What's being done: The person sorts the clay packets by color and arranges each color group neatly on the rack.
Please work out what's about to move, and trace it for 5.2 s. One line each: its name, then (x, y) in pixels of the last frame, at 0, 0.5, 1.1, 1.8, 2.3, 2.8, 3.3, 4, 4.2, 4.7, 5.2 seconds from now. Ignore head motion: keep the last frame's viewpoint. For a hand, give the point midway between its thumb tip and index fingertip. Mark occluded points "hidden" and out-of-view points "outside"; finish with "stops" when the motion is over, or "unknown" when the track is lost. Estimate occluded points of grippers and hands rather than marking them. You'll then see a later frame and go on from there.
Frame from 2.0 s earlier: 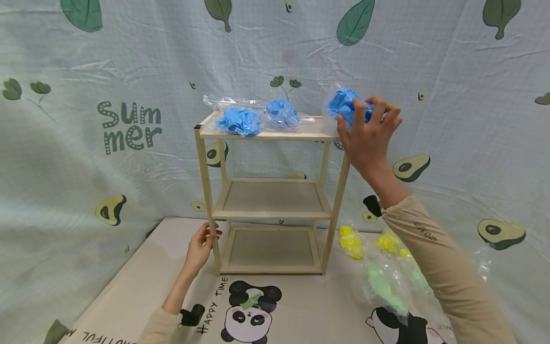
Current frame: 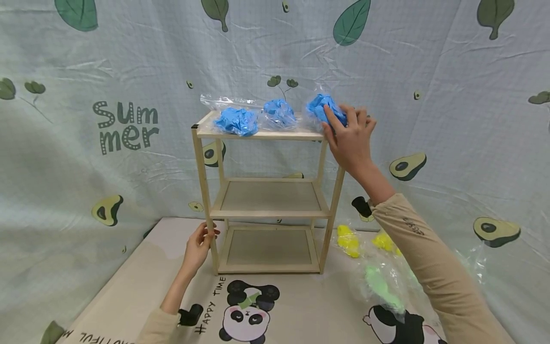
right hand: (319, 114) (321, 120) (339, 144) (366, 211) (374, 244) (371, 276) (369, 289) (365, 291) (364, 292) (367, 297) (366, 299)

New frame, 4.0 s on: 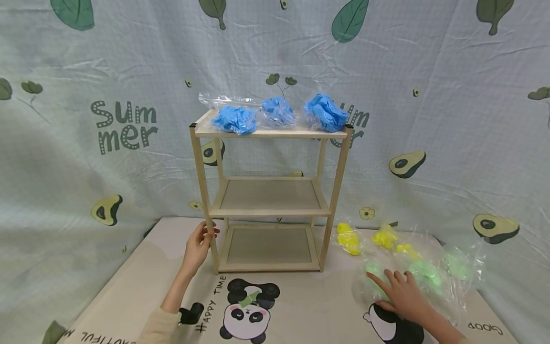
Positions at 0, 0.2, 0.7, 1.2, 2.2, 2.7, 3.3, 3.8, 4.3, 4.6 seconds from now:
green clay packet: (379, 283) (378, 283) (375, 284) (372, 283) (356, 266) (335, 241) (308, 212) (285, 199) stops
right hand: (365, 289) (364, 289) (367, 295) (366, 296) (355, 285) (342, 258) (315, 224) (287, 204) (284, 211) (290, 219)

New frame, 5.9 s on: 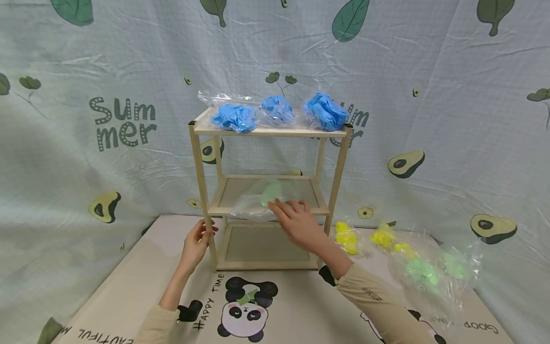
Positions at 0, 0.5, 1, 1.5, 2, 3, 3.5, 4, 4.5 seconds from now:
green clay packet: (271, 196) (258, 194) (247, 190) (242, 189) (244, 192) stops
right hand: (269, 213) (248, 214) (236, 212) (232, 208) (248, 213) (312, 241) (359, 252) (402, 264) (411, 268)

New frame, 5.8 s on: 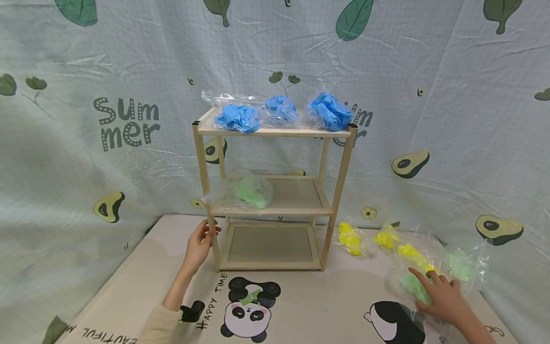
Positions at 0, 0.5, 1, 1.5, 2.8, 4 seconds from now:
green clay packet: (416, 286) (413, 288) (407, 287) (396, 283) (365, 238) (302, 204)
right hand: (408, 287) (407, 289) (401, 286) (387, 278) (355, 247) (302, 206)

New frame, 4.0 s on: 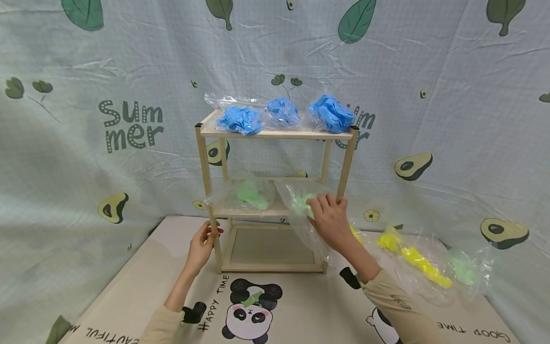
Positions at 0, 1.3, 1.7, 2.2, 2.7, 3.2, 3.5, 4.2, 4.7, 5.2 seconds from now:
green clay packet: (303, 205) (301, 206) (301, 206) (299, 205) (299, 203) (292, 201) (287, 198) (284, 194) stops
right hand: (303, 208) (305, 215) (307, 208) (305, 204) (309, 206) (296, 206) (289, 203) (283, 200) (284, 200) (292, 207)

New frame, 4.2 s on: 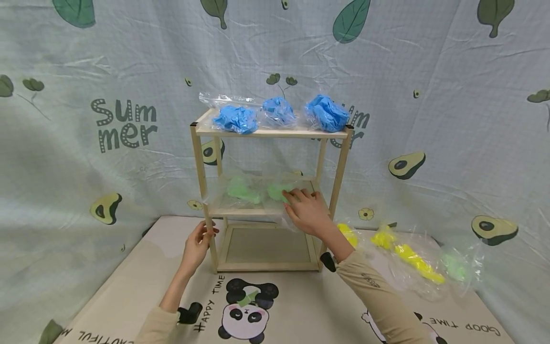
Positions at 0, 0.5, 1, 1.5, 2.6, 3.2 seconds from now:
right hand: (279, 199) (279, 199) (288, 206) (312, 226) (386, 264) (425, 255)

